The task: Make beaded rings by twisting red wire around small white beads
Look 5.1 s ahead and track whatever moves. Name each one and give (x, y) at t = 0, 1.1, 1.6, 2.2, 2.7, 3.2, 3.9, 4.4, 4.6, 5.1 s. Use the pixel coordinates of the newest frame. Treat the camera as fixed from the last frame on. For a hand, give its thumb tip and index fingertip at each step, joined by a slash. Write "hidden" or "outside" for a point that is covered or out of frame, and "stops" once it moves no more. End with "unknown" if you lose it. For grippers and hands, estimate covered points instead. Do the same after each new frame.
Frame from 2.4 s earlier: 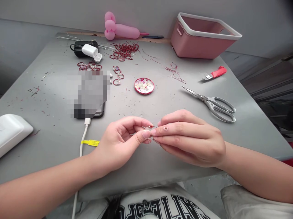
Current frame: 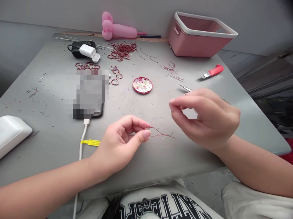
red wire with small white bead: (156, 130) (152, 129) (152, 130) (152, 131) (150, 129) (149, 129) (153, 131) stops
left hand: (151, 132)/(149, 129) (151, 135)/(154, 130) (152, 133)/(153, 131) (147, 134)/(152, 132) (154, 132)/(155, 130) (154, 130)/(154, 129) (153, 135)/(151, 133) (152, 131)/(150, 128) (153, 132)/(151, 130) (154, 134)/(152, 133)
right hand: (171, 110)/(167, 117) (154, 130)/(156, 130) (159, 134)/(162, 144) (161, 134)/(162, 143) (159, 136)/(160, 145) (160, 134)/(159, 142) (156, 130)/(157, 137) (155, 128)/(153, 133) (153, 130)/(153, 134) (158, 128)/(156, 133)

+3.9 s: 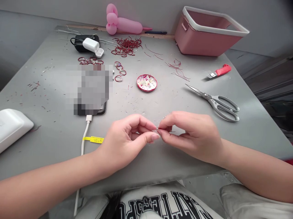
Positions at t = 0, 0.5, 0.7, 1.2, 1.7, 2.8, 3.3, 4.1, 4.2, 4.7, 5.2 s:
red wire with small white bead: (157, 130) (159, 130) (158, 129) (158, 131) (157, 123) (153, 127) (152, 123) (154, 129) (155, 129) (156, 130) (153, 127)
left hand: (157, 134)/(156, 132) (157, 130)/(155, 127) (158, 131)/(156, 128) (158, 133)/(157, 132) (157, 128)/(153, 125) (156, 128)/(156, 128) (155, 123)/(153, 124) (156, 132)/(155, 130) (155, 133)/(156, 131) (158, 133)/(156, 132) (159, 132)/(155, 128)
right hand: (161, 129)/(162, 136) (161, 127)/(158, 132) (159, 129)/(158, 133) (162, 127)/(161, 132) (160, 119)/(162, 128) (161, 137)/(160, 144) (159, 134)/(155, 137) (161, 130)/(158, 134) (160, 127)/(161, 132) (164, 133)/(163, 141) (164, 138)/(159, 139)

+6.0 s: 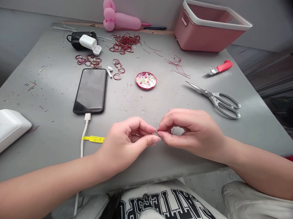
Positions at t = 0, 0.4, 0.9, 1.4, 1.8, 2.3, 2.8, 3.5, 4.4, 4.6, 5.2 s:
left hand: (158, 139)/(156, 136) (157, 133)/(155, 131) (158, 131)/(157, 131) (158, 137)/(153, 138) (161, 138)/(161, 140) (157, 140)/(158, 140) (153, 138)/(154, 140) (154, 132)/(157, 132) (151, 131)/(154, 131) (150, 127)/(153, 127) (155, 131)/(155, 133)
right hand: (161, 132)/(163, 137) (158, 132)/(156, 134) (157, 136)/(157, 134) (168, 133)/(158, 141) (170, 134)/(161, 144) (159, 127)/(162, 131) (163, 135)/(167, 151) (164, 138)/(161, 141) (157, 130)/(157, 133) (155, 128)/(154, 133) (158, 137)/(159, 137)

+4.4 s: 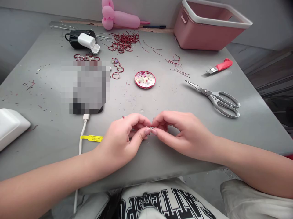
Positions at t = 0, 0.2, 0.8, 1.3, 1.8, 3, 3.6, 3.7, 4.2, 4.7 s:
red wire with small white bead: (151, 130) (152, 127) (155, 131) (157, 134) (160, 140) (154, 128) (152, 129) (152, 129) (150, 124) (153, 127)
left hand: (149, 130)/(152, 130) (148, 126)/(150, 126) (153, 130)/(152, 132) (158, 133)/(154, 135) (163, 143)/(157, 143) (149, 132)/(153, 133) (146, 131)/(153, 133) (146, 131)/(152, 132) (151, 126)/(154, 127) (151, 129)/(154, 125)
right hand: (155, 129)/(155, 132) (153, 126)/(152, 132) (155, 136)/(156, 136) (167, 133)/(159, 142) (166, 136)/(163, 146) (160, 133)/(163, 145) (161, 140)/(161, 145) (160, 138)/(163, 147) (158, 131)/(158, 140) (155, 134)/(155, 131)

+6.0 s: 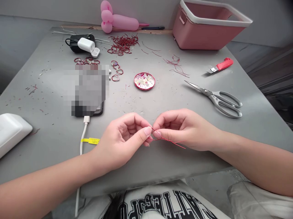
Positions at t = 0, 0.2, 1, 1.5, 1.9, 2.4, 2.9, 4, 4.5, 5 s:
red wire with small white bead: (153, 131) (154, 131) (157, 136) (153, 133) (151, 130) (150, 126) (153, 130) (153, 130) (153, 134) (156, 134)
left hand: (152, 129)/(152, 133) (153, 131)/(150, 136) (155, 139)/(156, 142) (152, 134)/(154, 134) (150, 129)/(151, 130) (151, 125)/(152, 127) (151, 131)/(152, 131) (153, 128)/(150, 131) (153, 131)/(151, 136) (156, 132)/(156, 138)
right hand: (154, 135)/(154, 137) (158, 130)/(157, 136) (156, 129)/(158, 131) (160, 133)/(166, 146) (159, 133)/(158, 142) (157, 131)/(153, 134) (154, 139)/(155, 131) (155, 128)/(154, 136) (156, 133)/(157, 138) (163, 129)/(158, 137)

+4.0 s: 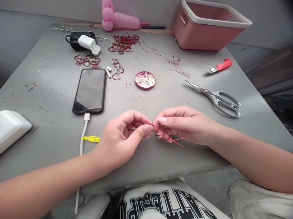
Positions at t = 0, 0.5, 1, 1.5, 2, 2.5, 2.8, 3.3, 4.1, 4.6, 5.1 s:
red wire with small white bead: (154, 128) (154, 132) (157, 132) (158, 135) (153, 134) (151, 123) (149, 121) (152, 121) (153, 130) (155, 132) (153, 127)
left hand: (154, 126)/(151, 129) (154, 129)/(152, 135) (157, 130)/(157, 136) (151, 136)/(157, 141) (151, 132)/(153, 135) (154, 126)/(154, 122) (154, 123)/(154, 120) (153, 126)/(151, 123) (152, 134)/(152, 134) (148, 132)/(154, 132) (147, 131)/(153, 125)
right hand: (157, 126)/(155, 134) (157, 131)/(157, 137) (164, 127)/(159, 135) (157, 133)/(159, 135) (159, 136)/(163, 147) (157, 126)/(155, 129) (159, 123)/(154, 125) (163, 113)/(160, 118) (156, 132)/(159, 137) (158, 133)/(161, 140) (154, 133)/(158, 135)

